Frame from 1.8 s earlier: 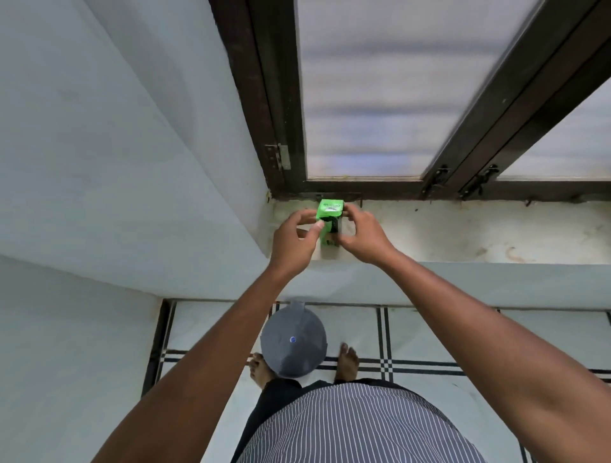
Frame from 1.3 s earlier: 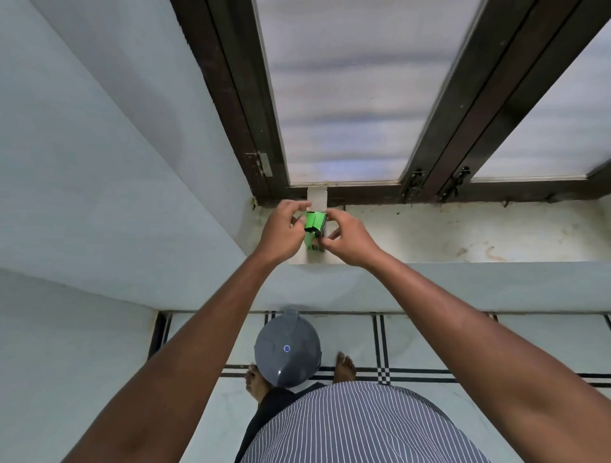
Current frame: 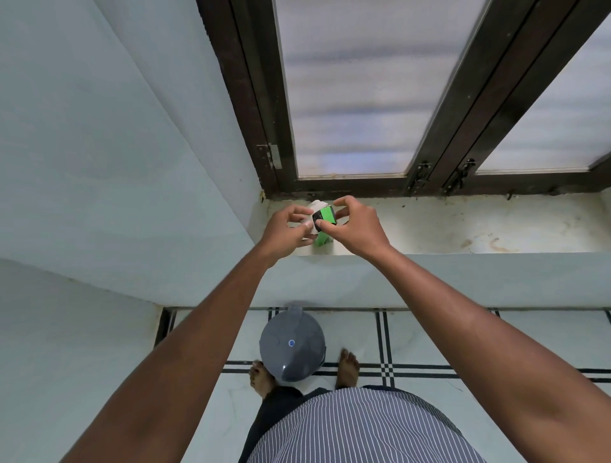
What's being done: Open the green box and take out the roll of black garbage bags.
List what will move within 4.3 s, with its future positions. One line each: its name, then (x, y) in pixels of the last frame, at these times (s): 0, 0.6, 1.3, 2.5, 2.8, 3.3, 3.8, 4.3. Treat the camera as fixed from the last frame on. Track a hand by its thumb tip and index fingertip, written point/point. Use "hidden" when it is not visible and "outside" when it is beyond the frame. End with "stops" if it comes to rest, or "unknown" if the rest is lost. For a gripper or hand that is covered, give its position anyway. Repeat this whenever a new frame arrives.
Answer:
green cardboard box: (324, 223) (320, 218) (317, 218) (332, 225) (342, 225) (349, 218) (346, 218) (343, 219)
left hand: (310, 223)/(311, 214) (311, 223)/(310, 213) (311, 228)/(312, 216) (325, 227)/(319, 215) (322, 230)/(313, 218) (327, 226)/(309, 215) (329, 222)/(311, 217) (324, 227)/(313, 223)
right hand: (318, 219)/(335, 203) (318, 218)/(332, 195) (325, 210)/(329, 203) (318, 237)/(323, 210) stops

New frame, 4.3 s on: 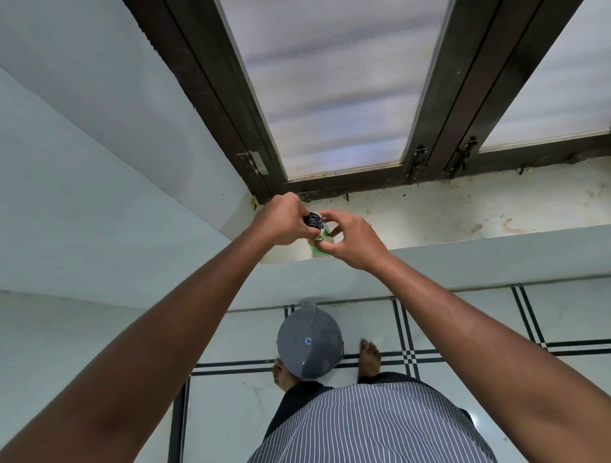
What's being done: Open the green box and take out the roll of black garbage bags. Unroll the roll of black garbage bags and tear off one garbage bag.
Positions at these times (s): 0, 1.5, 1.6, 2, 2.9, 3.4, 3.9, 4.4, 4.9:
green cardboard box: (319, 239) (319, 232) (322, 233) (325, 225) (303, 274) stops
roll of black garbage bags: (313, 221) (310, 220) (312, 220) (307, 208) (315, 198) (313, 208) (298, 200) (289, 207) (302, 202)
single black garbage bag: hidden hidden hidden hidden hidden (349, 196) (323, 209) (348, 206) (385, 203)
left hand: (318, 231)/(307, 228) (315, 236)/(296, 231) (316, 238)/(299, 234) (305, 218)/(290, 215) (327, 175)/(303, 182) (321, 196)/(330, 199) (303, 195)/(316, 193) (304, 194)/(320, 192) (312, 187)/(323, 186)
right hand: (313, 241)/(315, 213) (312, 246)/(314, 219) (314, 247)/(315, 220) (318, 236)/(320, 218) (324, 194)/(317, 204) (357, 194)/(343, 201) (326, 161)/(329, 172) (313, 187)/(344, 195) (363, 174)/(369, 148)

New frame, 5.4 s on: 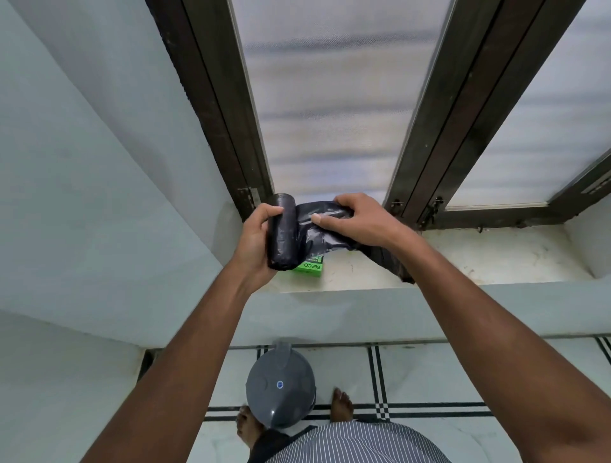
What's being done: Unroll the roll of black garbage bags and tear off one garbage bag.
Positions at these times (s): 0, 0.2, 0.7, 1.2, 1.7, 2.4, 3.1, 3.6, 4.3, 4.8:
single black garbage bag: (351, 239) (343, 237) (351, 260) (344, 245) (348, 251) (362, 249) (365, 247) (367, 249) (376, 255) (388, 251)
left hand: (286, 213)/(307, 215) (289, 211)/(303, 214) (292, 205)/(308, 209) (275, 201)/(294, 208) (292, 209)/(309, 212) (271, 208)/(296, 214) (289, 214)/(302, 217) (289, 214)/(299, 217) (293, 214)/(301, 216) (302, 233)/(306, 229)
right hand: (312, 217)/(331, 225) (314, 222)/(348, 225) (306, 208)/(311, 208) (314, 223)/(330, 227) (300, 218)/(321, 224) (327, 219)/(346, 228) (330, 218)/(342, 228) (321, 218)/(335, 228) (319, 229)/(330, 232) (327, 236)/(345, 238)

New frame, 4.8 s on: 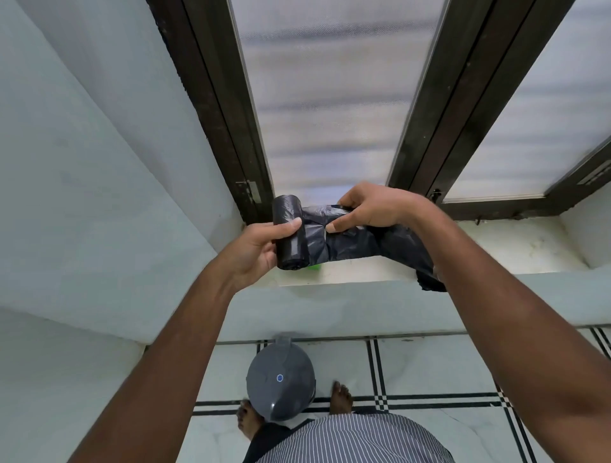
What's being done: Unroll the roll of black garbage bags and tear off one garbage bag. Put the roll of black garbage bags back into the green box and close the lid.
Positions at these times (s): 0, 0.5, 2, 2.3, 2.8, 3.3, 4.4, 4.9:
roll of black garbage bags: (290, 232) (293, 230) (278, 214) (275, 212) (283, 229) (295, 234) (338, 239) (302, 240)
single black garbage bag: (387, 242) (390, 256) (367, 305) (377, 294) (382, 271) (383, 245) (373, 249) (373, 249)
left hand: (301, 226)/(305, 221) (305, 224)/(311, 218) (288, 206)/(301, 205) (286, 204)/(297, 203) (293, 219)/(301, 216) (305, 224)/(311, 222) (341, 239)/(335, 231) (302, 248)/(294, 228)
right hand: (326, 228)/(344, 230) (326, 225)/(335, 238) (325, 210)/(325, 222) (338, 203)/(333, 221) (368, 161)/(364, 174) (373, 208)/(375, 207) (367, 225)/(346, 250) (319, 242)/(319, 231)

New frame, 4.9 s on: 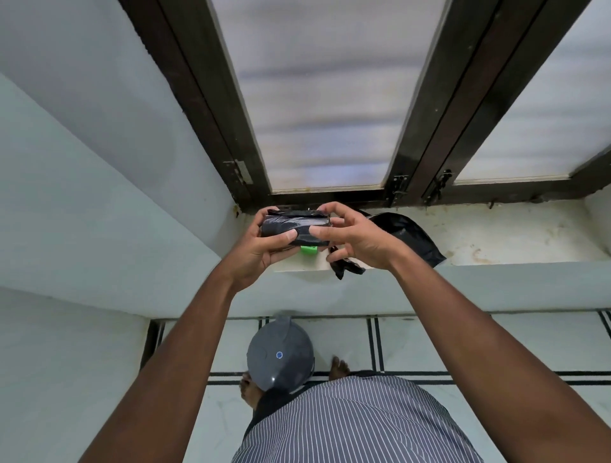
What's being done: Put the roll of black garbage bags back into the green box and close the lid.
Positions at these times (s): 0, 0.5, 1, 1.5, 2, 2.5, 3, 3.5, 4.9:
green cardboard box: (307, 249) (307, 249) (307, 249) (307, 249) (271, 237) (295, 223) (295, 213) (296, 216) (299, 222)
roll of black garbage bags: (295, 228) (286, 229) (292, 230) (283, 221) (254, 198) (264, 205) (275, 183) (267, 197) (287, 215)
left hand: (295, 237)/(287, 214) (289, 238)/(276, 221) (267, 198)/(278, 204) (284, 207)/(289, 221) (246, 183)/(259, 192) (261, 189)/(267, 201) (276, 174)/(273, 177) (268, 183)/(269, 191) (277, 210)/(297, 195)
right hand: (313, 231)/(315, 217) (305, 195)/(304, 215) (306, 218)/(315, 208) (309, 198)/(309, 207) (286, 243)/(274, 213) (302, 235)/(295, 202) (300, 233)/(302, 199) (302, 232)/(290, 203) (286, 231)/(292, 205)

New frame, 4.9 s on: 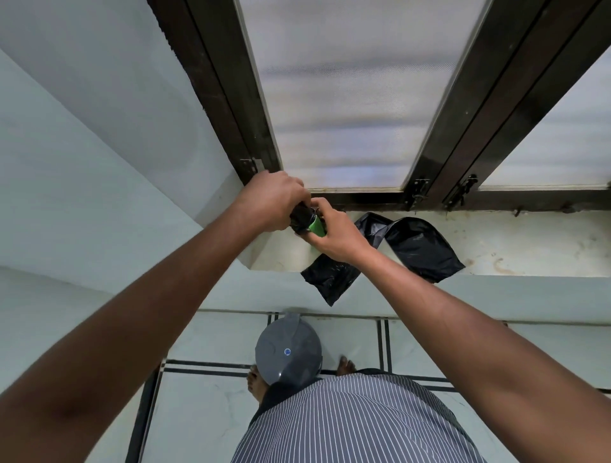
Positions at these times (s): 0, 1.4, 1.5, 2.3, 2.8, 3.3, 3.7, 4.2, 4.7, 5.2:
green cardboard box: (314, 226) (320, 229) (317, 229) (317, 222) (316, 225) (312, 228) (314, 221) (316, 222) (311, 223) (293, 232)
roll of black garbage bags: (301, 216) (307, 218) (307, 220) (316, 208) hidden hidden hidden hidden hidden hidden
left hand: (291, 211)/(312, 196) (299, 221)/(310, 214) (300, 220)/(314, 213) (285, 222)/(296, 207) (308, 216)/(301, 207) (299, 227)/(310, 213) (326, 227)/(314, 224) (328, 228)/(314, 225) (322, 230)/(310, 224) (278, 237)/(272, 242)
right hand: (299, 232)/(307, 206) (301, 236)/(320, 204) (299, 236)/(316, 207) (306, 224)/(323, 211) (321, 216)/(322, 208) (317, 223)/(321, 218) (319, 223)/(325, 216) (315, 227)/(321, 198) (309, 224)/(313, 208) (310, 244)/(309, 217)

